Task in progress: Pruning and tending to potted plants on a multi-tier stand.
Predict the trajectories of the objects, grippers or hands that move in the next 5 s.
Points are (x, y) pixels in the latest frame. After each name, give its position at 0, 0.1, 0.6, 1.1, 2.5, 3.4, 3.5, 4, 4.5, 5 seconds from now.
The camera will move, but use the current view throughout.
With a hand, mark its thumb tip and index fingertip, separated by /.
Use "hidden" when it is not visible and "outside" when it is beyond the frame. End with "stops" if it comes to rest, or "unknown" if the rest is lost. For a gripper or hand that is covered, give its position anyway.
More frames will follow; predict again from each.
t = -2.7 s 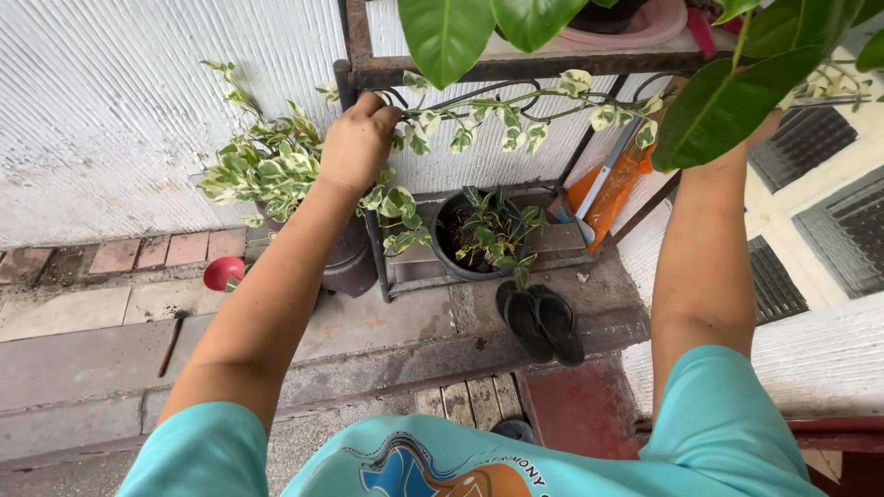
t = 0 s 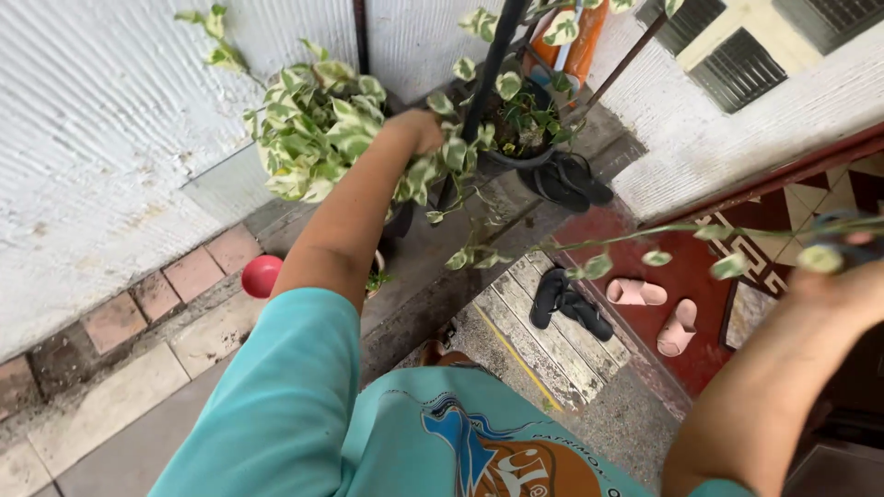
variegated pothos in dark brown pot: (331, 141) (329, 141) (325, 135) (342, 138) (340, 152) (350, 170) (350, 169) (346, 171) (333, 168) (314, 139)
small scissors with blue-gray handles: (840, 237) (771, 258) (499, 251) (498, 297) (525, 302) (559, 251) (552, 252) (467, 214) (447, 183) (416, 128)
left hand: (434, 139)/(436, 133) (431, 156)/(431, 157) (421, 148)/(423, 162) (420, 144)/(425, 150) (411, 159)/(412, 151) (414, 142)/(415, 144) (416, 147)/(410, 150) (370, 123)/(360, 116) (352, 117)/(347, 120) (349, 134)/(356, 124)
right hand: (877, 232)/(871, 231) (822, 234)/(821, 238) (499, 229)/(503, 222) (480, 303)/(479, 297) (512, 301)/(513, 298) (559, 237)/(561, 227) (536, 241)/(537, 232) (439, 203)/(434, 183) (407, 179)/(406, 175) (375, 131)/(378, 120)

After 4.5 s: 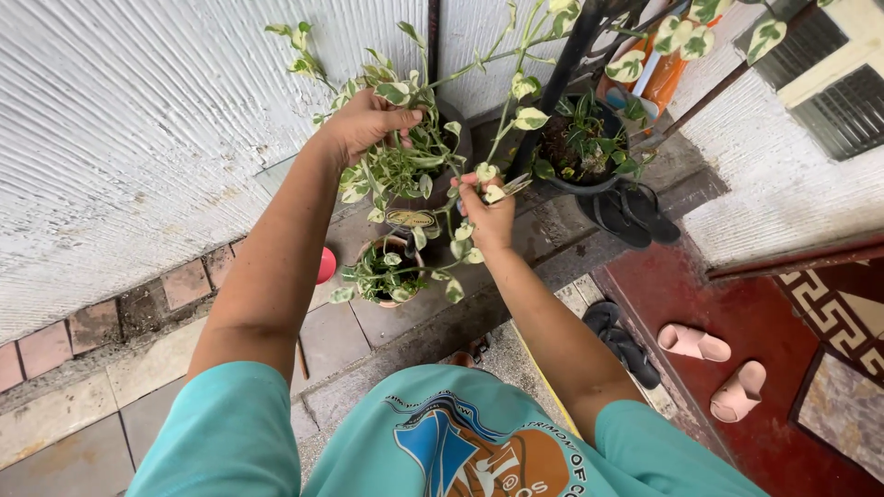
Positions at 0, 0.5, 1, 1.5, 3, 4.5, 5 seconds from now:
variegated pothos in dark brown pot: (398, 166) (385, 138) (381, 135) (391, 148) (400, 139) (408, 138) (392, 131)
small scissors with blue-gray handles: (503, 191) (479, 135) (461, 140) (487, 141) (477, 115) (553, 194) (445, 74)
left hand: (421, 120)/(417, 122) (417, 135)/(425, 127) (414, 140)/(423, 120) (411, 120)/(386, 84) (365, 126)/(350, 114) outside outside
right hand: (464, 183)/(465, 179) (441, 136)/(445, 126) (434, 143)/(431, 133) (463, 137)/(475, 117) (447, 110)/(451, 116) (535, 178)/(526, 170) (418, 69)/(405, 61)

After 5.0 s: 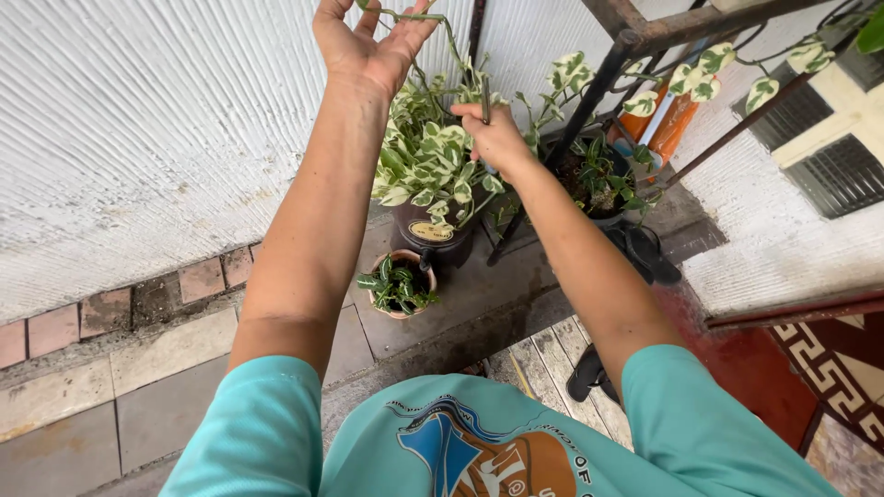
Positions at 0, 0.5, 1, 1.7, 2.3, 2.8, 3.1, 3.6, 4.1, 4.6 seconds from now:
small scissors with blue-gray handles: (486, 124) (501, 47) outside (472, 93) (478, 117) (478, 131) (501, 135) (513, 156) (501, 163) (501, 168)
left hand: outside (414, 85)/(399, 67) (470, 97)/(466, 79) (446, 56)/(440, 60) outside (269, 22)/(303, 35) (249, 67)/(280, 71) (206, 105)/(243, 104) (418, 210)/(406, 230) (484, 172)/(484, 162)
right hand: (463, 117)/(451, 109) outside outside (466, 104)/(452, 73) (464, 128)/(458, 98) (467, 132)/(471, 110) (478, 128)/(490, 123) (498, 144)/(504, 141) (490, 149)/(494, 143) (487, 148)/(491, 141)

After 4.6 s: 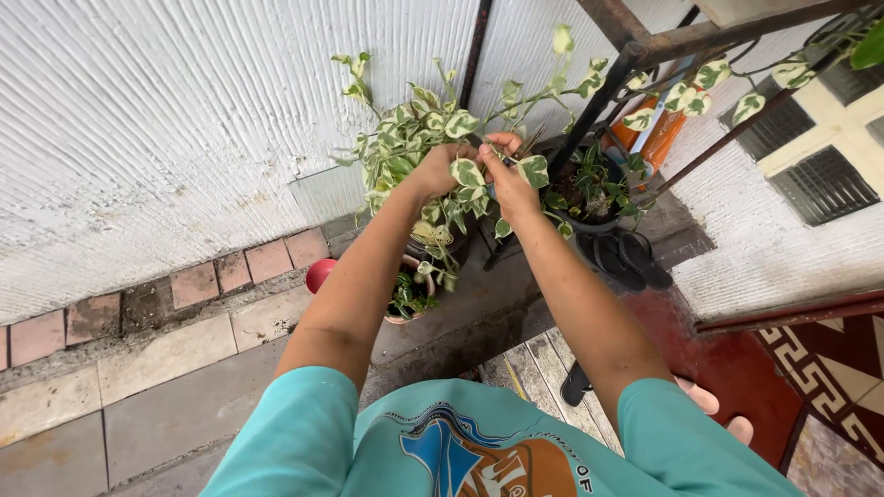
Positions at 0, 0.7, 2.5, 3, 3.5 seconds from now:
variegated pothos in dark brown pot: (431, 166) (432, 176) (438, 182) (429, 207) (419, 231)
small scissors with blue-gray handles: (499, 166) (520, 150) (554, 193) (404, 121) (337, 172)
left hand: (482, 171)/(482, 162) (376, 191)/(385, 179) (89, 29)/(98, 14) unknown
right hand: (486, 146)/(489, 139) (499, 138)/(505, 136) (535, 203)/(530, 186) (380, 129)/(363, 85) (331, 194)/(329, 191)

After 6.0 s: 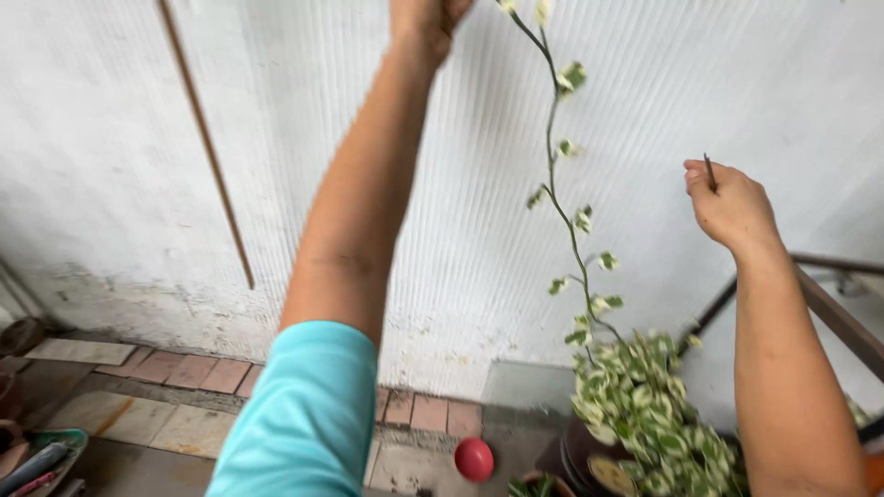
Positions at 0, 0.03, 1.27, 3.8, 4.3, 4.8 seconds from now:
variegated pothos in dark brown pot: hidden hidden (619, 386) (635, 375) (642, 384) (636, 387)
small scissors with blue-gray handles: (710, 175) (698, 167) (551, 23) (538, 8) (520, 50) (525, 61)
right hand: (695, 173)/(697, 182) (679, 164)/(681, 167) (541, 21)/(548, 15) (531, 9)/(535, 2) (507, 53)/(510, 40) (525, 60)/(528, 53)

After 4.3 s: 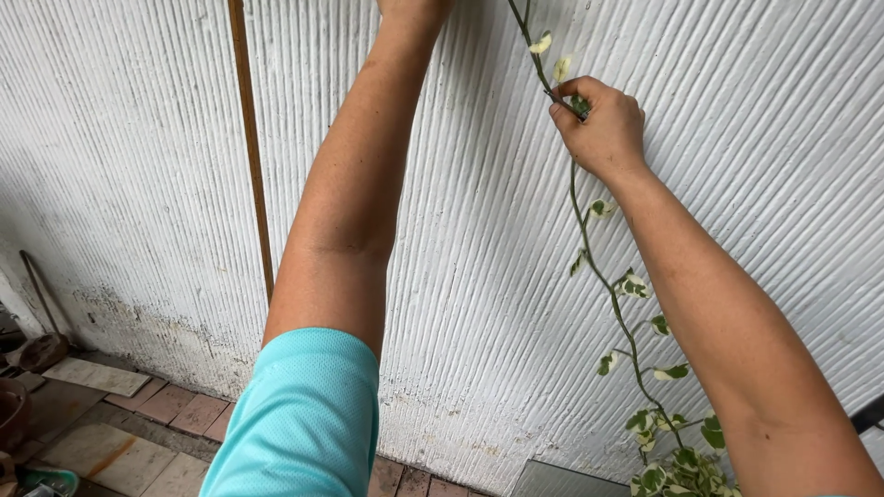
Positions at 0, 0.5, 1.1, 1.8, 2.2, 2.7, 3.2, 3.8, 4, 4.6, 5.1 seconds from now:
variegated pothos in dark brown pot: (684, 475) (676, 476) (680, 467) outside (677, 495) (687, 490) (687, 490) (649, 481) (649, 484) (665, 483) (648, 489)
small scissors with blue-gray handles: (569, 106) (573, 117) (623, 116) (600, 138) (766, 249) (878, 471) outside outside outside hidden hidden
right hand: (555, 108)/(560, 96) (573, 116)/(577, 110) (644, 95)/(646, 100) (581, 141)/(603, 126) (717, 246)/(721, 238) (803, 435)/(797, 418) outside outside outside outside outside

